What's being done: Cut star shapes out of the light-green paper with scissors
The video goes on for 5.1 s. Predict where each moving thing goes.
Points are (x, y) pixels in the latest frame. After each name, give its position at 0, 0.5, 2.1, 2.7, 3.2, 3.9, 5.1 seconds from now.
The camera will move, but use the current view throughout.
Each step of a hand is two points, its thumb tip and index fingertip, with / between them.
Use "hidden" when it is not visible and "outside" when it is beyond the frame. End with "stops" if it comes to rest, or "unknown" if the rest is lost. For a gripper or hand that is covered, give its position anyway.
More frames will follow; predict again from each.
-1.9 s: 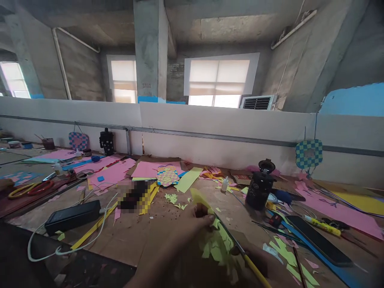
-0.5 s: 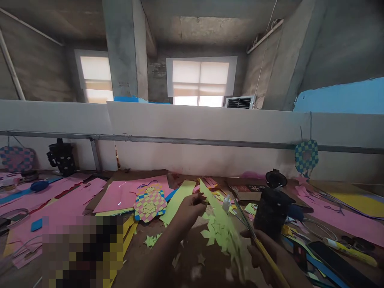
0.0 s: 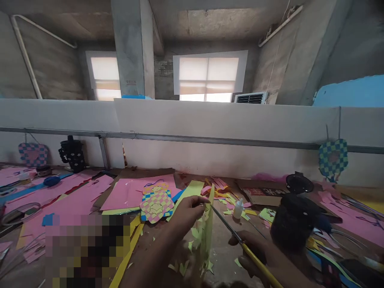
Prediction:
yellow and red handled scissors: (243, 245) (230, 236) hidden (234, 238) stops
left hand: (206, 210)/(210, 203) (198, 205)/(197, 204) (199, 208)/(199, 203) (203, 210)/(204, 207) stops
right hand: (233, 258)/(230, 249) (221, 247)/(221, 243) unknown

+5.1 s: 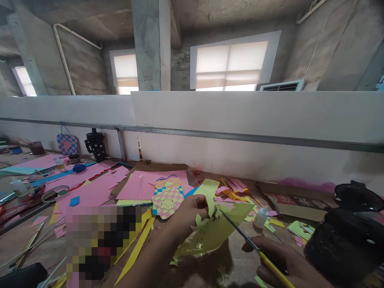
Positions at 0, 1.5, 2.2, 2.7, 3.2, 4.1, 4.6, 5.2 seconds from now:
yellow and red handled scissors: (259, 252) (258, 251) (258, 251) (260, 252) (267, 235) (264, 239) (266, 242) (273, 231)
light-green paper sheet with star outlines: (217, 230) (224, 239) (227, 237) (232, 239) (238, 249) (238, 249) (238, 249) (248, 239)
small light-green paper star: hidden hidden hidden (225, 217) (220, 217) (179, 233) hidden hidden
left hand: (219, 215)/(220, 213) (221, 220)/(224, 219) (222, 219)/(222, 220) (227, 219)/(226, 221) (226, 213)/(223, 217) (178, 234)/(180, 235) (210, 245)/(211, 238) (241, 259)/(238, 266)
right hand: (249, 267)/(244, 257) (249, 263)/(239, 252) (251, 263)/(240, 252) (252, 263)/(239, 252) (257, 241)/(246, 231) (254, 240)/(249, 235) (252, 244)/(259, 247) (257, 230)/(253, 227)

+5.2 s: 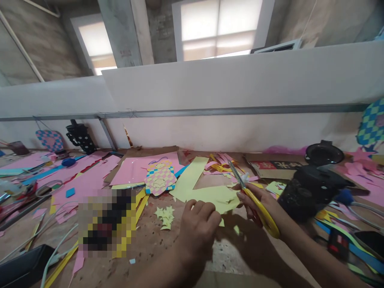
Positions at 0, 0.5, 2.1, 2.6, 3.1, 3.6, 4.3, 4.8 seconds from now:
yellow and red handled scissors: (247, 192) (257, 191) hidden (264, 187) (278, 177) (231, 207) (232, 205) (234, 205)
light-green paper sheet with star outlines: (215, 200) (219, 201) (224, 185) (229, 205) (210, 178) (197, 162) (208, 170) (213, 173)
left hand: (219, 217)/(217, 222) (206, 196)/(203, 199) (207, 194)/(196, 197) (203, 204)/(202, 207) (201, 177)/(197, 177) (197, 172)/(188, 169) (206, 179)/(195, 178) (204, 177)/(196, 176)
right hand: (234, 193)/(233, 191) (245, 186)/(239, 181) unknown

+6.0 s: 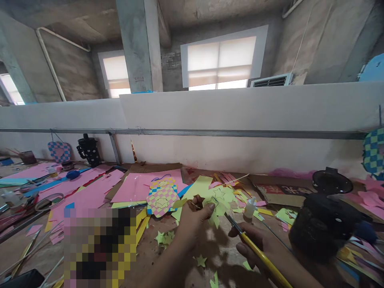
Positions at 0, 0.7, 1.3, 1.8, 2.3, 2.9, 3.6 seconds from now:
yellow and red handled scissors: (242, 236) (246, 233) (249, 244) (246, 243) (254, 227) (261, 224) (253, 223)
light-green paper sheet with star outlines: (220, 199) (223, 198) (232, 216) (232, 214) (232, 232) stops
small light-green paper piece with star outline: hidden hidden hidden hidden (221, 215) (235, 231) (211, 197)
left hand: (219, 204)/(211, 204) (217, 201)/(211, 201) (213, 220)/(211, 214) (209, 225)/(211, 216) (226, 216)/(219, 205) (223, 202)/(227, 213) (216, 201)/(208, 203)
right hand: (230, 245)/(233, 243) (235, 245)/(235, 240) (246, 265)/(238, 248) (238, 258)/(234, 249) (239, 230)/(236, 220) (246, 234)/(242, 216) (238, 228)/(237, 218)

